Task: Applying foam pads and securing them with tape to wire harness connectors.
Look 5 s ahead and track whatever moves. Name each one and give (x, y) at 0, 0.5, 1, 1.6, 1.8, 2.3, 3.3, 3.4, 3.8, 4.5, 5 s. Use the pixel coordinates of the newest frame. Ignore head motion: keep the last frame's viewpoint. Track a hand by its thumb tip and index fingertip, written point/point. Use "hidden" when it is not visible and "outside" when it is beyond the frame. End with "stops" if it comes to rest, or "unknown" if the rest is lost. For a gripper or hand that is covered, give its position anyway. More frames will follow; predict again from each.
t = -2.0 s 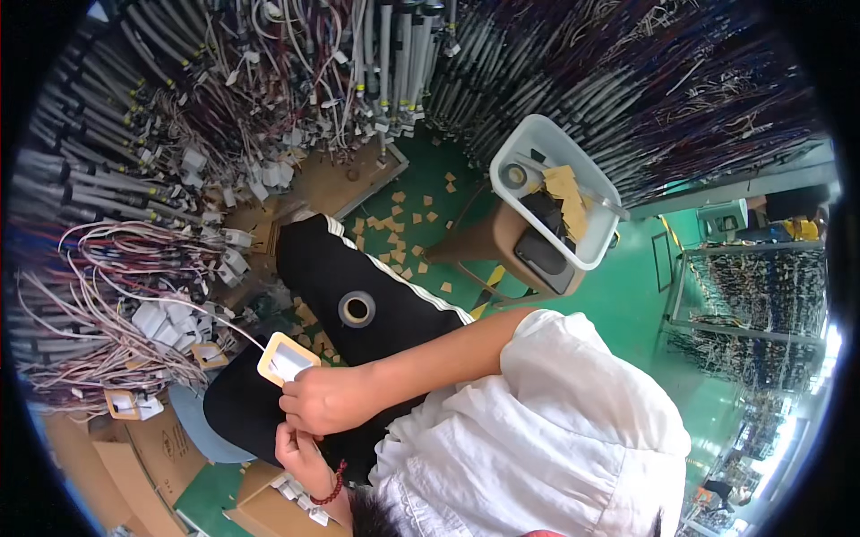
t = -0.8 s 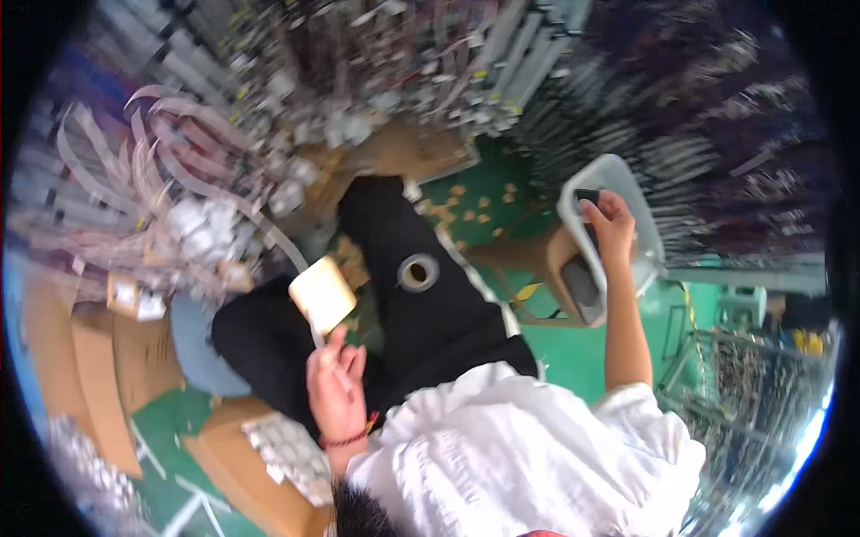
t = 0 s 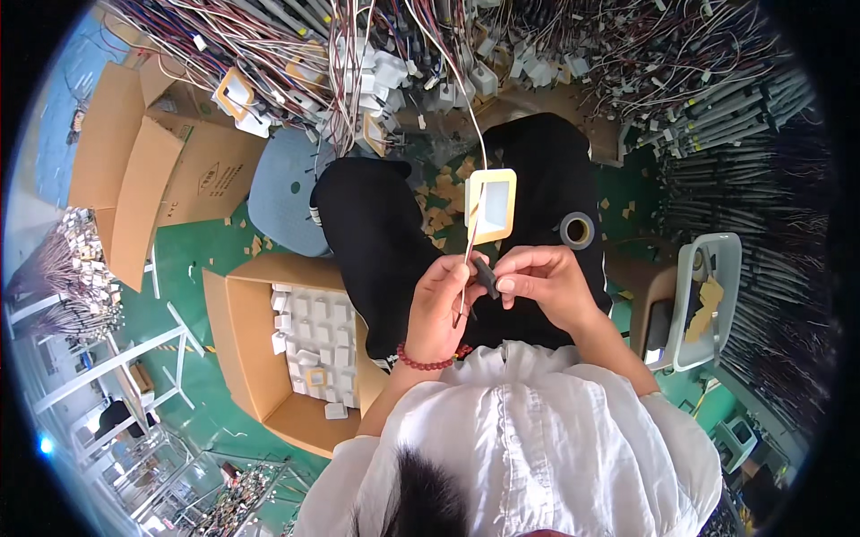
white connector housing with yellow rim: (490, 205) (491, 206) (495, 200) (477, 200) (456, 196) (466, 195) (472, 195) (471, 195) (462, 190) (471, 191) (472, 189)
red and white harness wires: (474, 118) (476, 121) (480, 116) (460, 117) (443, 114) (452, 118) (457, 119) (457, 119) (449, 118) (454, 117) (465, 116)
dark gray foam pad: (485, 277) (489, 278) (483, 258) (480, 260) (466, 245) (472, 255) (472, 255) (472, 255) (475, 229) (470, 231) (470, 235)
yellow backing paper: hidden hidden (488, 249) (492, 258) (505, 251) (497, 267) hidden hidden hidden hidden hidden
left hand: (456, 267)/(473, 262) (460, 269)/(475, 266) (467, 266)/(482, 266) (459, 260)/(472, 258) (434, 252)/(447, 253) (448, 255)/(459, 253) (449, 255)/(456, 253) (450, 255)/(456, 253) (457, 254)/(466, 250) (464, 256)/(470, 252) (463, 258)/(467, 255)
right hand: (503, 286)/(497, 277) (501, 280)/(505, 279) (490, 264)/(494, 268) (500, 259)/(499, 258) (522, 246)/(524, 234) (493, 249)/(480, 232) (487, 245)/(482, 239) (486, 245)/(482, 241) (490, 223)/(488, 226) (485, 225)/(484, 232) (491, 229)/(476, 230)

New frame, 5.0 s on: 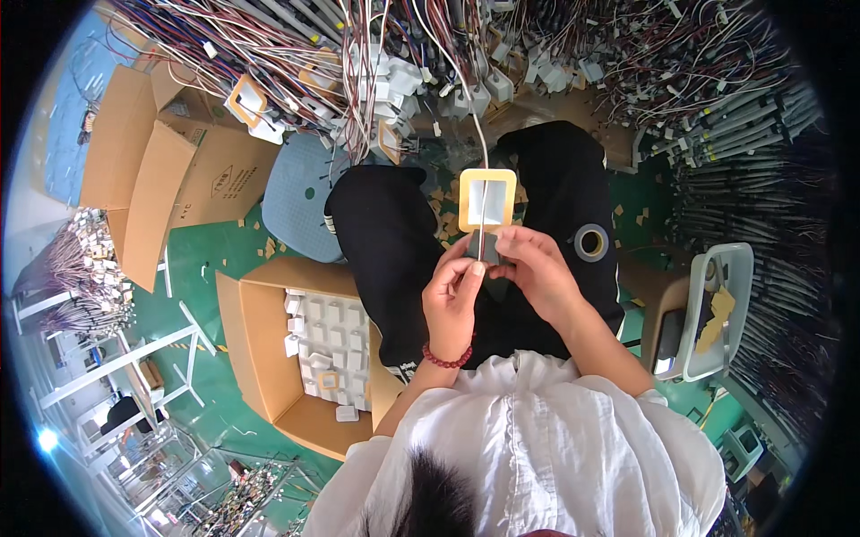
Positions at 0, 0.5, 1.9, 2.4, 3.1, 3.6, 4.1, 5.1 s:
white connector housing with yellow rim: (486, 200) (499, 195) (469, 297) (473, 318) (479, 318) (470, 266) (464, 252) (483, 287)
red and white harness wires: (478, 126) (477, 125) (476, 173) (537, 157) (542, 147) (484, 149) (475, 141) (506, 164)
gray tape roll: (590, 242) (590, 242) (590, 242) (590, 242) (590, 242) (590, 242) (590, 242) (528, 306)
left hand: (477, 270)/(480, 267) (487, 277)/(491, 278) (467, 294)/(437, 231) (480, 313)/(440, 241) (483, 305)/(456, 235) (445, 263)/(458, 223) (437, 248)/(441, 206) (510, 293)/(503, 282)
right hand: (505, 242)/(489, 243) (504, 248)/(480, 248) (496, 263)/(485, 248) (472, 275)/(468, 272) (481, 283)/(470, 264) (512, 286)/(517, 284) (494, 287)/(493, 278) (521, 350)/(515, 281)

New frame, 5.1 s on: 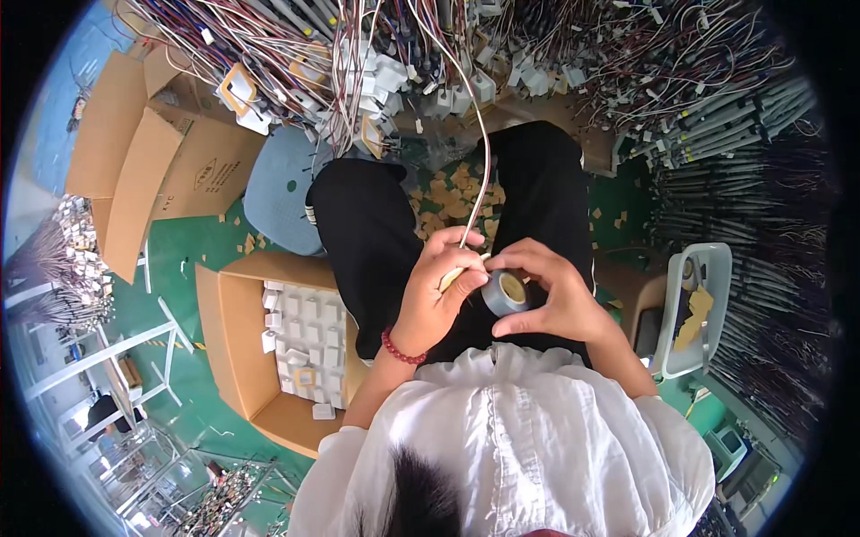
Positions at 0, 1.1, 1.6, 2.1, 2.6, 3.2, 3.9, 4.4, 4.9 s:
white connector housing with yellow rim: (461, 273) (459, 321) (454, 302) (447, 321) (454, 297) (453, 274) (442, 320) (452, 296) (422, 275)
red and white harness wires: (486, 154) (518, 172) (523, 162) (519, 173) (523, 175) (499, 157) (515, 181) (515, 181) (482, 149)
gray tape roll: (505, 291) (503, 299) (497, 294) (500, 302) (517, 311) (489, 263) (490, 289) (501, 316) (481, 256)
left hand: (487, 279)/(480, 269) (468, 329)/(457, 195) (470, 307)/(467, 259) (455, 325)/(457, 293) (434, 283)/(429, 281) (455, 283)/(443, 286) (442, 300)/(429, 297) (433, 292)/(423, 301) (452, 286)/(440, 286)
right hand: (498, 336)/(492, 268) (521, 348)/(479, 293) (512, 337)/(467, 274) (511, 341)/(476, 290) (530, 341)/(488, 297) (513, 211)/(482, 276) (504, 320)/(471, 259) (516, 321)/(482, 300) (505, 214)/(475, 283)

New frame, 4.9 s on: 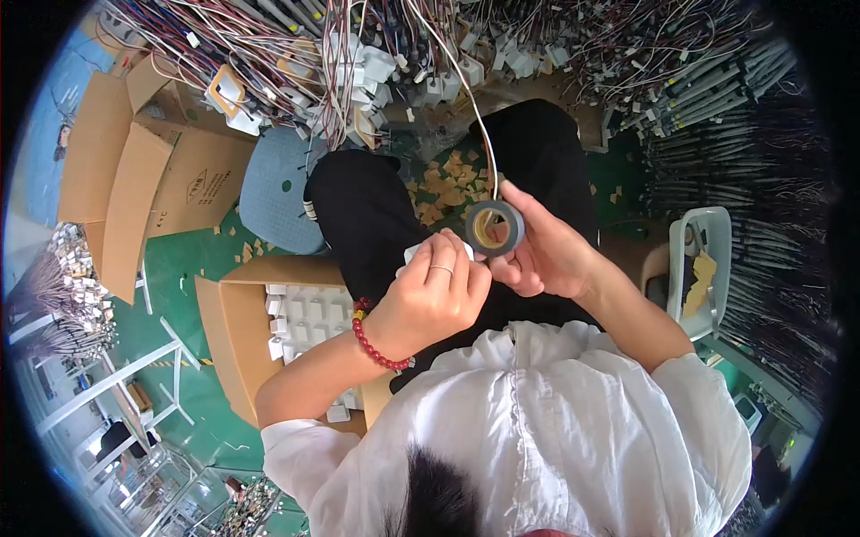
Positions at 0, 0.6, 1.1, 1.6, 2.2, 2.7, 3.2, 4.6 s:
white connector housing with yellow rim: (433, 255) (459, 292) (460, 303) (462, 297) (446, 305) (374, 226) hidden hidden
red and white harness wires: (481, 124) (507, 151) (492, 155) (482, 151) (500, 149) (435, 138) hidden hidden
gray tape roll: (493, 227) (506, 260) (484, 252) (516, 247) (507, 253) (549, 219) (575, 196) (568, 200)
left hand: (464, 264)/(452, 264) (448, 285)/(428, 288) (454, 294)/(438, 293) (448, 284)/(459, 263) (454, 290)/(460, 270) (365, 219)/(373, 207) (415, 126)/(406, 114) (371, 258)/(394, 257)
right hand: (510, 186)/(487, 258) (515, 297)/(476, 245) (506, 256)/(486, 223) (511, 203)/(498, 263) (497, 286)/(477, 270) (578, 323)/(578, 329) (555, 205)/(556, 189) (379, 251)/(373, 252)

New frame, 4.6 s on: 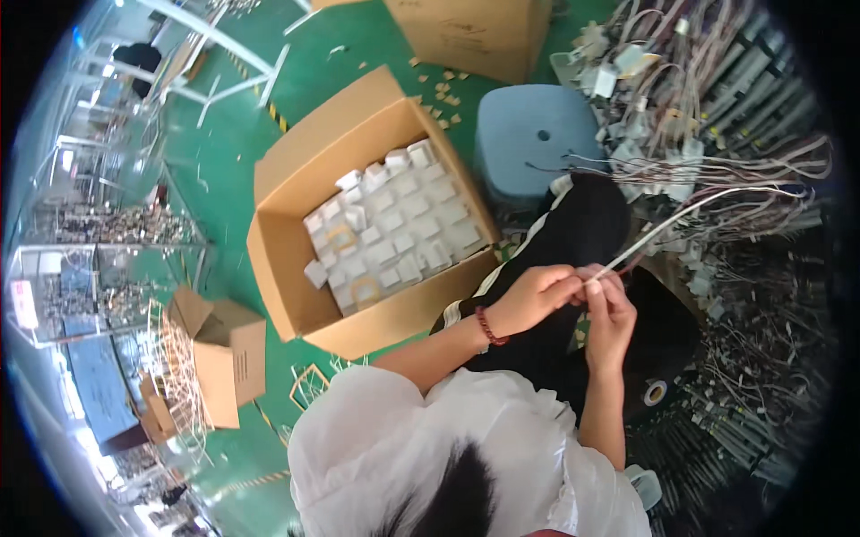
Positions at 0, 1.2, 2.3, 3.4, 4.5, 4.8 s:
white connector housing with yellow rim: hidden (409, 231) (590, 348) (576, 361) (586, 336) (606, 329)
red and white harness wires: (665, 224) (682, 239) (695, 320) (694, 325) (671, 291) (669, 289)
left hand: (578, 279)/(580, 295) (402, 224)/(399, 215) (585, 338)/(607, 338) (574, 348)/(600, 334) (583, 329)/(592, 325) (592, 334)/(598, 324)
right hand: (589, 285)/(580, 277) (609, 309)/(611, 301) (616, 364)/(623, 358) (608, 374)/(620, 370) (615, 343)/(614, 325) (592, 352)/(610, 313)

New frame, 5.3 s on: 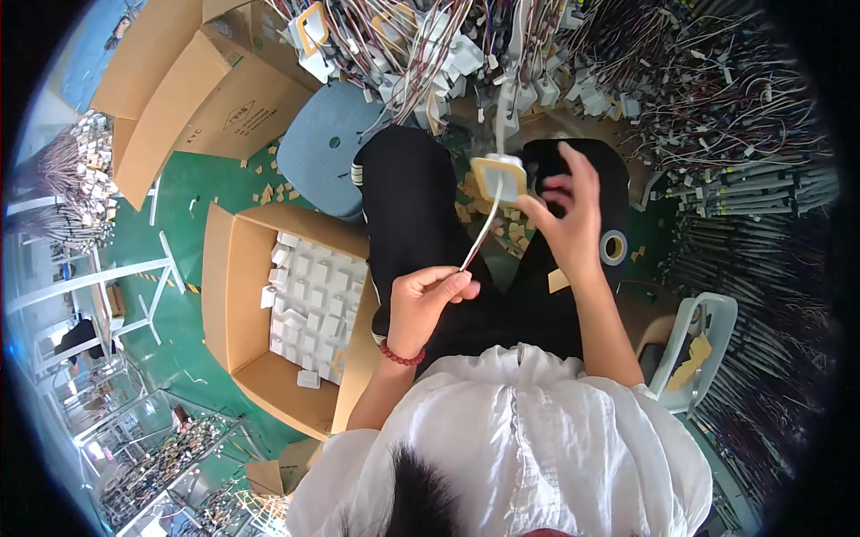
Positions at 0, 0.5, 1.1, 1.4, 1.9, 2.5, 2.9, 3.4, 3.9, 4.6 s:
white connector housing with yellow rim: (500, 177) (519, 182) (534, 190) (539, 196) (499, 194) (504, 200) (499, 197) (496, 193) (513, 208) (504, 178)
red and white harness wires: (485, 228) (507, 231) (513, 235) (514, 239) (483, 242) (502, 140) (492, 127) (492, 82) (509, 90) (488, 99)
left hand: (462, 277)/(467, 271) (470, 284)/(476, 265) (427, 248)/(497, 229) (464, 264)/(496, 232) (442, 287)/(469, 247) (428, 301)/(460, 259) (427, 300)/(461, 260) (453, 248)/(452, 242) (473, 248)/(478, 249) (476, 227)/(490, 224)
right hand: (525, 200)/(550, 157) (494, 253)/(487, 256) (486, 257)/(482, 254) (485, 259)/(482, 252) (522, 234)/(519, 215) (491, 260)/(476, 247) (493, 260)/(487, 249) (490, 261)/(500, 251) (509, 275)/(521, 262) (694, 344)/(702, 343)

